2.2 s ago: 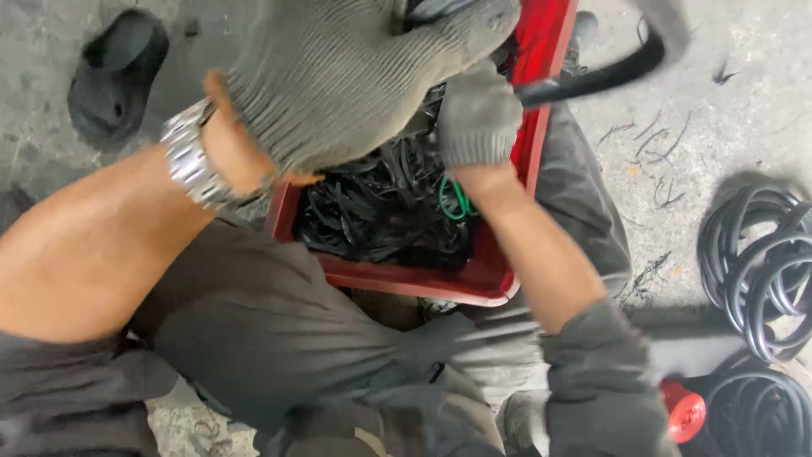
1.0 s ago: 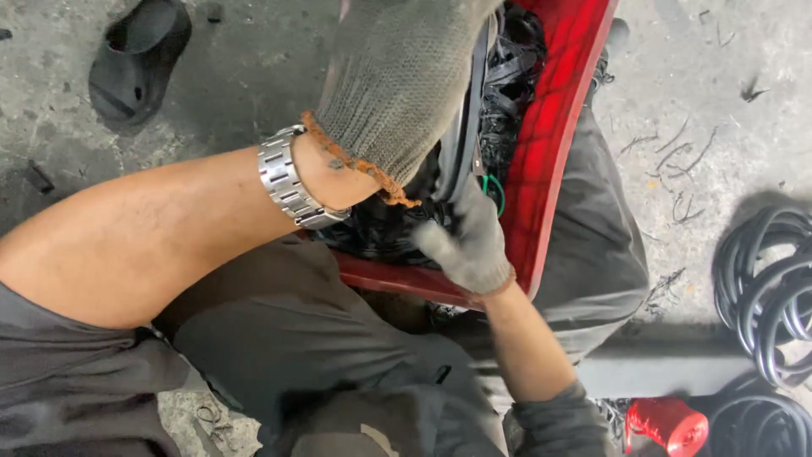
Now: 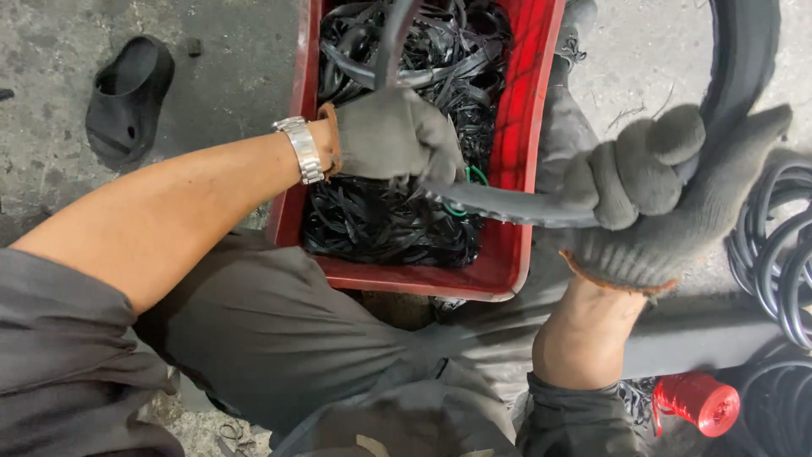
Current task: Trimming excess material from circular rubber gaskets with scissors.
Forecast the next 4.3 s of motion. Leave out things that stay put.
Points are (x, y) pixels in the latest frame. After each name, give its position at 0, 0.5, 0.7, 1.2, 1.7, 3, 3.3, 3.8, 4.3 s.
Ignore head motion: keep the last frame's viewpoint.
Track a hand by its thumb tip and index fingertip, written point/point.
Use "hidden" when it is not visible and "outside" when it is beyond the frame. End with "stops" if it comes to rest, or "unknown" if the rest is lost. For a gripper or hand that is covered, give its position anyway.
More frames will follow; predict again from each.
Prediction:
black rubber gasket ring: (571, 178) (522, 227) (520, 217) (573, 188) (576, 146) (449, 133) (418, 126) (416, 100) (488, 94)
green-handled scissors: (467, 178) (467, 178) (467, 178) (467, 178) (467, 178) (467, 178) (454, 170) (450, 208) (545, 174)
left hand: (447, 180)/(458, 172) (381, 24)/(389, 9) (390, 48)/(399, 21) (389, 112)/(413, 63) (393, 156)/(392, 85) (420, 92)/(437, 71) (404, 69)/(433, 53) (404, 61)/(392, 15) (506, 63)/(479, 2)
right hand: (779, 145)/(673, 206) outside/(788, 288) outside/(782, 278) (735, 233)/(656, 252) (762, 212)/(676, 248) (498, 183)/(485, 165) (451, 188)/(459, 184) (444, 227)/(466, 230) (503, 206)/(518, 186)

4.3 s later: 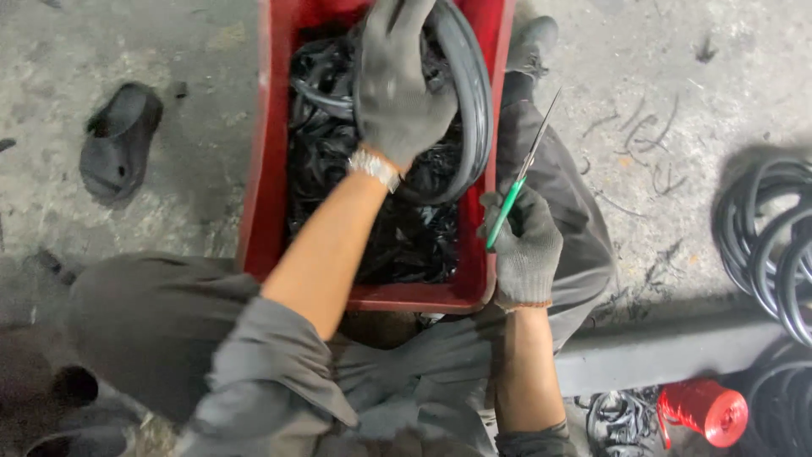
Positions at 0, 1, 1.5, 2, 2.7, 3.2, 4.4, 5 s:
black rubber gasket ring: (457, 102) (415, 125) (455, 159) (426, 123) (443, 171) (448, 148) (452, 155) (440, 147)
green-handled scissors: (521, 178) (512, 174) (521, 169) (503, 178) (487, 183) (528, 199) (495, 227) (481, 231)
left hand: (471, 69)/(439, 11) (482, 177)/(488, 161) (542, 107)/(508, 122) (470, 195)/(486, 170) (460, 110)/(443, 122) unknown
right hand: (483, 211)/(499, 190) (481, 199)/(492, 181) (488, 193)/(495, 181) (474, 211)/(479, 198) (459, 220)/(469, 202) (495, 226)/(501, 214) (468, 251)/(478, 234) (485, 263)/(503, 241)

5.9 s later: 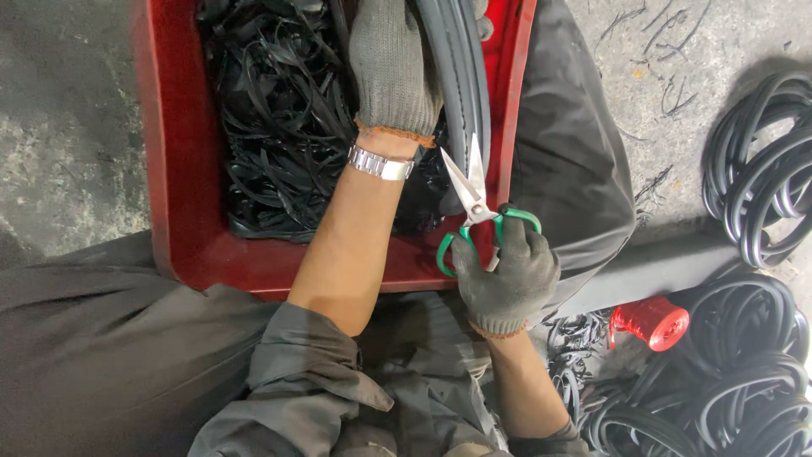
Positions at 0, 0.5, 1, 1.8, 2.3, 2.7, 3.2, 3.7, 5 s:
black rubber gasket ring: (457, 76) (455, 80) (457, 94) (462, 82) (452, 83) (449, 86) (453, 85) (453, 77) (446, 93)
green-handled scissors: (480, 213) (483, 210) (486, 246) (475, 202) (471, 227) (474, 219) (477, 210) (471, 193) (479, 241)
left hand: outside outside outside/(469, 25) (435, 28)/(447, 14) outside/(450, 6) outside/(450, 10) (399, 8)/(446, 20) (404, 13)/(429, 18) outside/(435, 8)
right hand: (455, 241)/(503, 211) (460, 230)/(502, 207) (466, 264)/(496, 242) (450, 227)/(499, 191) (450, 251)/(490, 222) (456, 246)/(492, 223) (454, 236)/(496, 206) (448, 219)/(491, 193) (459, 259)/(495, 233)

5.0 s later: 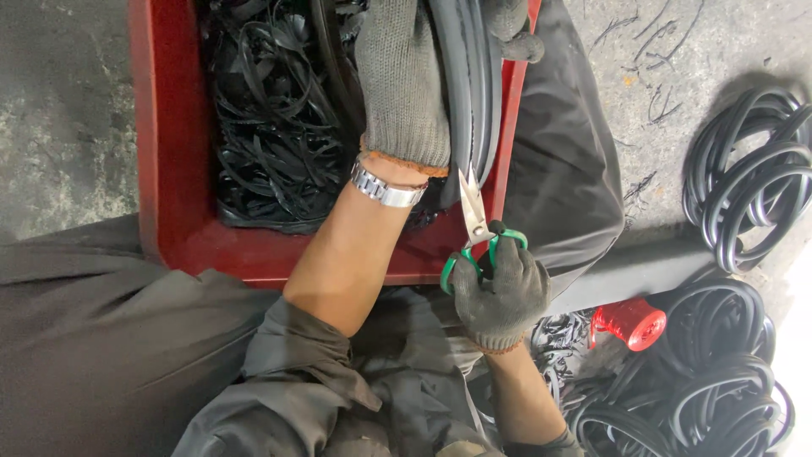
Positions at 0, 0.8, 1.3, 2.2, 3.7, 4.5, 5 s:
green-handled scissors: (480, 235) (487, 220) (489, 213) (492, 203) (523, 192) (492, 207) (492, 208)
left hand: outside outside outside/(462, 2) (441, 12)/(449, 18) outside outside outside/(468, 1)
right hand: (459, 253)/(496, 228) (465, 239)/(504, 219) (466, 234)/(510, 214) (467, 229)/(511, 217) (522, 219)/(514, 203) (462, 236)/(521, 206) (468, 237)/(513, 215)

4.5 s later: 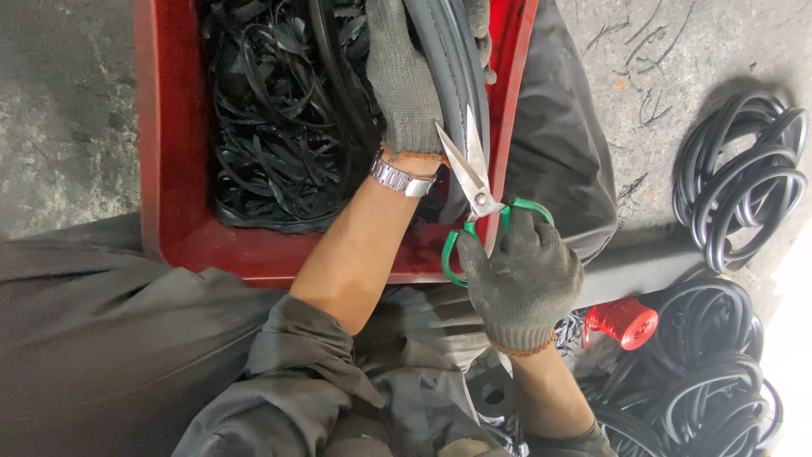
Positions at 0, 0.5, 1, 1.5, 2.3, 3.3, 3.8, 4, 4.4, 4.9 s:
black rubber gasket ring: (454, 83) (456, 83) (460, 89) (455, 77) (479, 74) (460, 71) (463, 83) stops
green-handled scissors: (485, 206) (485, 207) (493, 218) (479, 218) (484, 229) (483, 180) (492, 208) (485, 219) (482, 215) (484, 210)
left hand: outside outside/(459, 5) outside/(458, 11) outside (433, 12)/(467, 7) (412, 1)/(454, 6) outside outside/(468, 2) outside outside/(468, 3)
right hand: (457, 235)/(513, 204) (463, 236)/(506, 213) (471, 244)/(511, 220) (465, 240)/(489, 218) (461, 251)/(502, 220) (459, 208)/(499, 193) (482, 232)/(507, 211) (462, 246)/(504, 224) (463, 241)/(500, 217) (459, 236)/(506, 214)

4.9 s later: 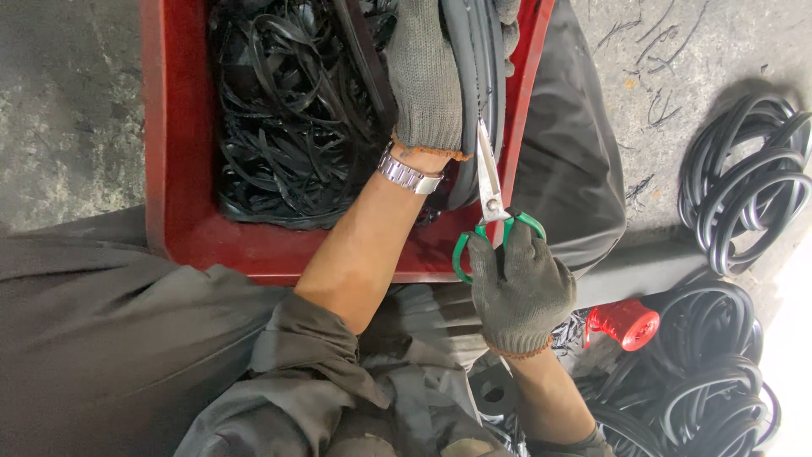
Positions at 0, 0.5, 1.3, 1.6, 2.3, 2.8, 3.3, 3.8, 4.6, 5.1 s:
black rubber gasket ring: (475, 83) (470, 84) (477, 92) (476, 79) (484, 80) (484, 83) (487, 63) (480, 57) (481, 72) (463, 73)
green-handled scissors: (494, 211) (491, 205) (534, 181) (495, 206) (508, 196) (516, 223) (501, 190) (489, 169) (523, 192) (491, 210)
left hand: outside outside outside/(486, 19) outside/(469, 12) (438, 5)/(475, 3) outside outside/(493, 3) outside outside outside
right hand: (467, 236)/(516, 215) (466, 233)/(515, 211) (532, 210)/(547, 188) (468, 236)/(524, 213) (485, 225)/(530, 208) (509, 247)/(528, 221) (471, 220)/(526, 198) (461, 202)/(510, 180) (505, 218)/(519, 194) (474, 238)/(510, 216)

